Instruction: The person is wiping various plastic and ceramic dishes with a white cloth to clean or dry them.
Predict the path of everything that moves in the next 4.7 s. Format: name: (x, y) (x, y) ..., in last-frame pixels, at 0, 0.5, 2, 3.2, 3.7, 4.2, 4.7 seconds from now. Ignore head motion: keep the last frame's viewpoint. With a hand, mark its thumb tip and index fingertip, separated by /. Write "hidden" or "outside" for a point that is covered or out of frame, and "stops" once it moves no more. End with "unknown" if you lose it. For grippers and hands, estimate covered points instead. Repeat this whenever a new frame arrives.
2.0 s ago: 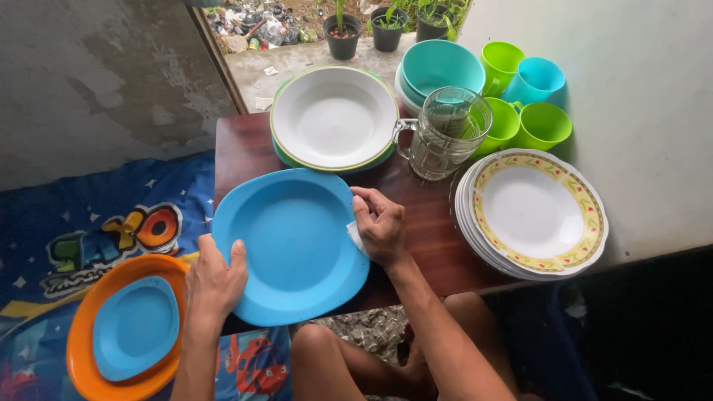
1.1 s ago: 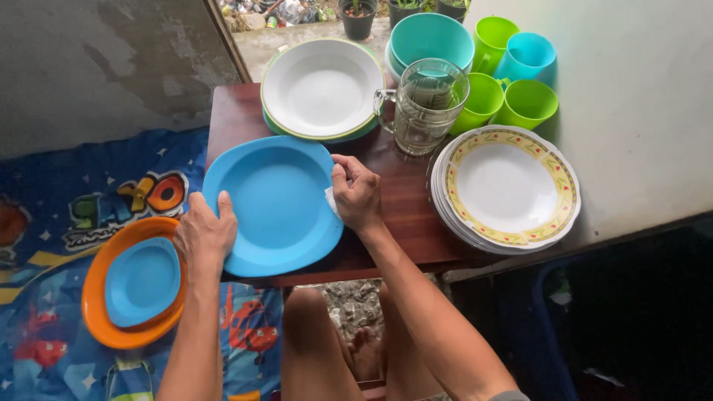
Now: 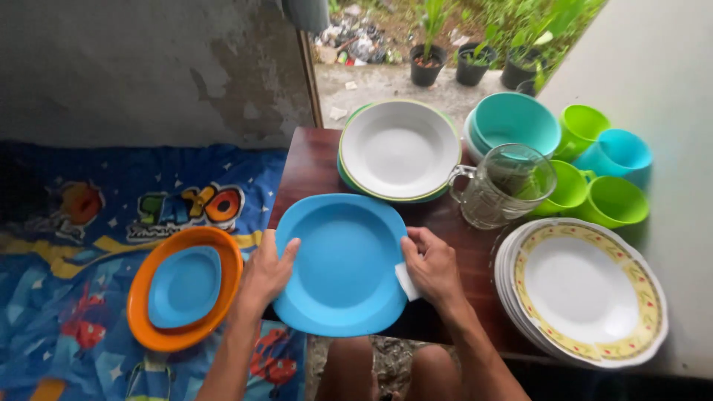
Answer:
large blue plastic plate: (340, 264) (369, 280) (346, 228) (391, 251) (390, 250) (389, 251) (408, 248)
small white cloth: (407, 281) (399, 248) hidden (415, 189) (429, 181) (414, 192) (449, 201)
left hand: (294, 239)/(280, 241) (335, 236)/(310, 228) (292, 226)/(277, 220) (371, 210)/(367, 204) (375, 213)/(375, 193) (386, 213)/(392, 193) (403, 213)/(424, 193)
right hand: (404, 238)/(404, 230) (387, 249)/(394, 219) (450, 205)/(444, 172) (427, 190)/(428, 178) (440, 184)/(441, 170) (428, 190)/(433, 186) (458, 204)/(464, 195)

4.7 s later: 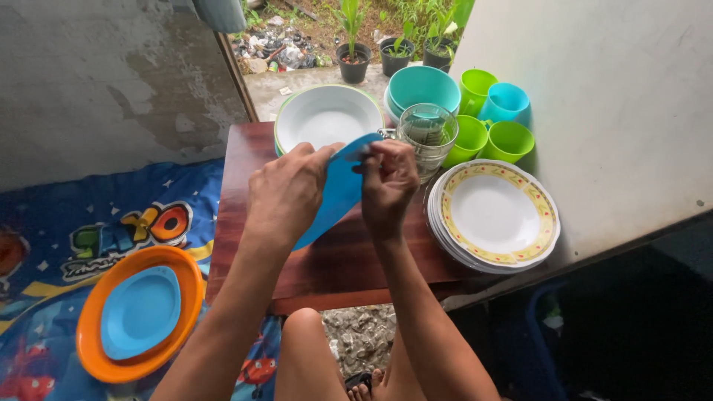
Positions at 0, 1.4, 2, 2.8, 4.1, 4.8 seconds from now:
large blue plastic plate: (334, 192) (354, 191) (356, 187) (349, 189) (318, 204) (341, 189)
small white cloth: (363, 153) (390, 158) (391, 159) (392, 157) (361, 159) (388, 159)
left hand: (323, 162)/(338, 145) (350, 174)/(366, 155) (348, 179)/(364, 160) (341, 177)/(362, 157) (312, 178)/(318, 165) (333, 167)/(348, 158)
right hand: (371, 154)/(373, 145) (400, 151)/(402, 148) (398, 152)/(398, 148) (400, 154)/(394, 141) (372, 158)/(359, 145) (394, 157)/(381, 147)

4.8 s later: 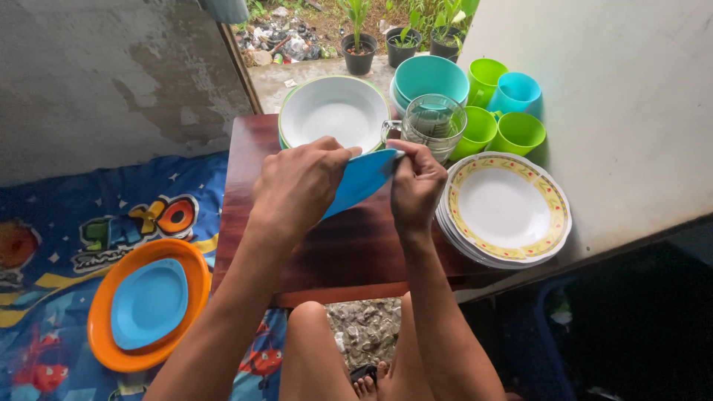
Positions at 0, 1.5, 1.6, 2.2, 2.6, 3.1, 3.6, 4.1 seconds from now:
large blue plastic plate: (351, 185) (353, 189) (353, 186) (358, 187) (352, 185) (367, 178) stops
small white cloth: (398, 155) (376, 165) (389, 162) (388, 161) (396, 168) (399, 175) stops
left hand: (343, 163)/(358, 154) (350, 163)/(359, 163) (349, 162)/(365, 157) (346, 168)/(363, 158) (339, 178)/(361, 167) (349, 179)/(368, 168) (353, 178)/(367, 170) (350, 177)/(367, 164)
right hand: (404, 153)/(391, 142) (392, 155)/(378, 151) (402, 154)/(388, 147) (403, 153)/(387, 148) (409, 160)/(392, 157) (411, 172)/(395, 168) stops

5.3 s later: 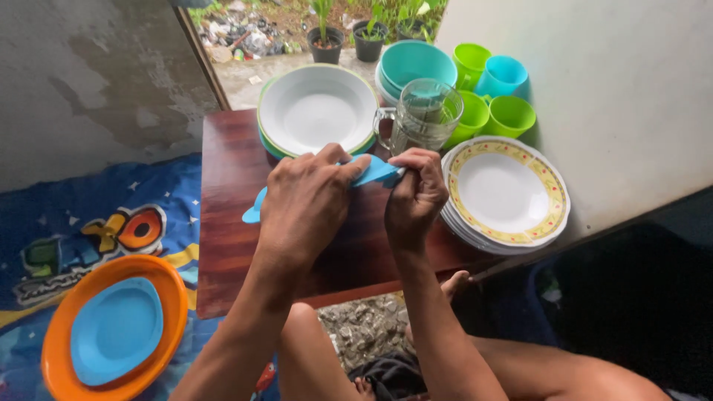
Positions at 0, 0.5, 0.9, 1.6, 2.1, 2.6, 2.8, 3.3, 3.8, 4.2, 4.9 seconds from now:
large blue plastic plate: (371, 172) (370, 172) (368, 171) (357, 169) (356, 172) (359, 173) (360, 168) (358, 165) (348, 176) (327, 163) (325, 165)
small white cloth: (400, 172) (397, 170) (395, 163) (384, 163) (392, 154) (387, 150) (382, 147) (386, 139) (374, 130) (363, 122) (356, 119)
left hand: (341, 181)/(367, 160) (341, 182)/(365, 161) (340, 174)/(363, 159) (339, 174)/(361, 151) (350, 178)/(361, 154) (349, 168)/(361, 152) (352, 163)/(361, 149) (350, 165)/(360, 145) (340, 163)/(347, 149) (328, 125)/(326, 115) (308, 120)/(311, 121)
right hand: (411, 164)/(394, 162) (412, 162)/(394, 161) (406, 151)/(395, 153) (397, 147)/(384, 152) (401, 139)/(389, 139) (405, 145)/(388, 146) (399, 140)/(383, 143) (401, 135)/(389, 123) (363, 155)/(354, 141) (372, 127)/(361, 109) (366, 118)/(358, 106)

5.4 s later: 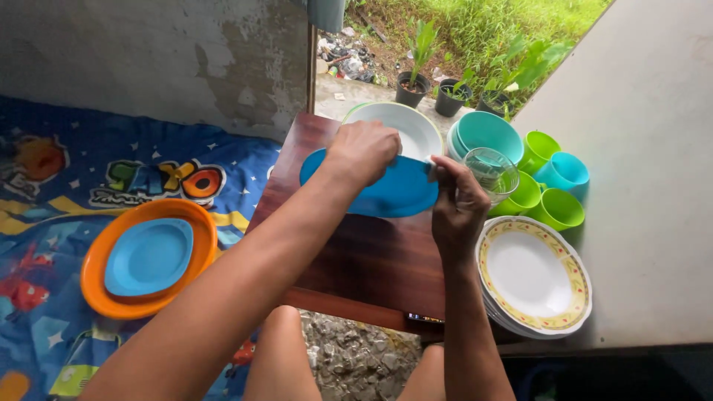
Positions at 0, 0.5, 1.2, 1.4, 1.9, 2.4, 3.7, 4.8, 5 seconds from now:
large blue plastic plate: (379, 189) (380, 196) (380, 202) (378, 219) (393, 218) (396, 218) (398, 157) (391, 206) (399, 203)
small white cloth: (431, 167) (433, 182) (438, 204) (435, 205) (441, 195) (446, 192) (443, 127) (436, 186) (466, 197)
left hand: (375, 157)/(384, 160) (372, 165)/(382, 170) (370, 173)/(384, 176) (375, 188)/(396, 186) (414, 200)/(414, 188) (417, 195)/(415, 184) (413, 135)/(413, 134) (413, 190)/(419, 179) (413, 188)/(419, 177)
right hand: (440, 172)/(435, 157) (429, 183)/(424, 169) (438, 205)/(435, 190) (432, 210)/(438, 185) (439, 198)/(445, 183) (445, 205)/(452, 185) (442, 141)/(444, 113) (446, 196)/(443, 173) (466, 204)/(462, 185)

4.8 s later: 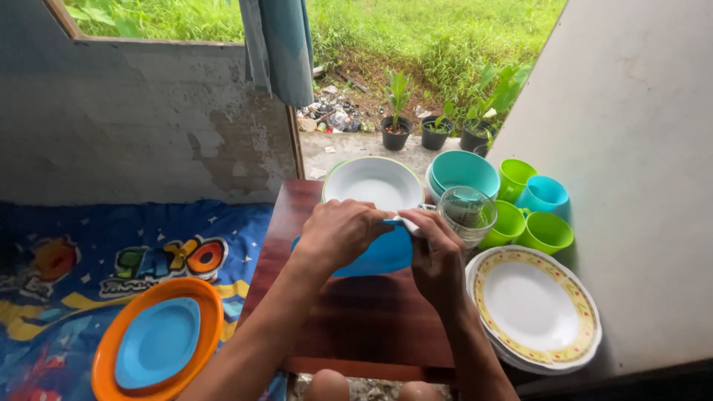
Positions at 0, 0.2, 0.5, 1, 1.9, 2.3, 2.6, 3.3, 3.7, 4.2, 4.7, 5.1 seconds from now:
large blue plastic plate: (371, 250) (378, 245) (380, 251) (374, 248) (342, 262) (361, 266) (361, 267) (387, 270) (396, 261) (407, 267) (404, 267) (394, 264)
small white cloth: (408, 224) (438, 230) (421, 231) (442, 228) (358, 219) (402, 217) (452, 225) (451, 253) (457, 249) (444, 252) (457, 261) (443, 259)
left hand: (388, 231)/(393, 219) (387, 229)/(393, 218) (388, 230)/(393, 222) (379, 224)/(384, 214) (338, 227)/(337, 219) (377, 235)/(377, 224) (359, 236)/(363, 228) (390, 253)/(401, 239) (401, 245)/(415, 238) (412, 253)/(418, 245) (405, 254)/(414, 244) (397, 255)/(406, 239)
right hand: (419, 232)/(411, 211) (441, 236)/(431, 219) (427, 237)/(415, 213) (446, 235)/(441, 215) (352, 215)/(357, 209) (406, 211)/(407, 207) (453, 219)/(456, 218) (439, 244)/(429, 239) (453, 244)/(443, 238) (455, 253)/(436, 239) (456, 262)/(435, 247) (442, 262)/(435, 236)

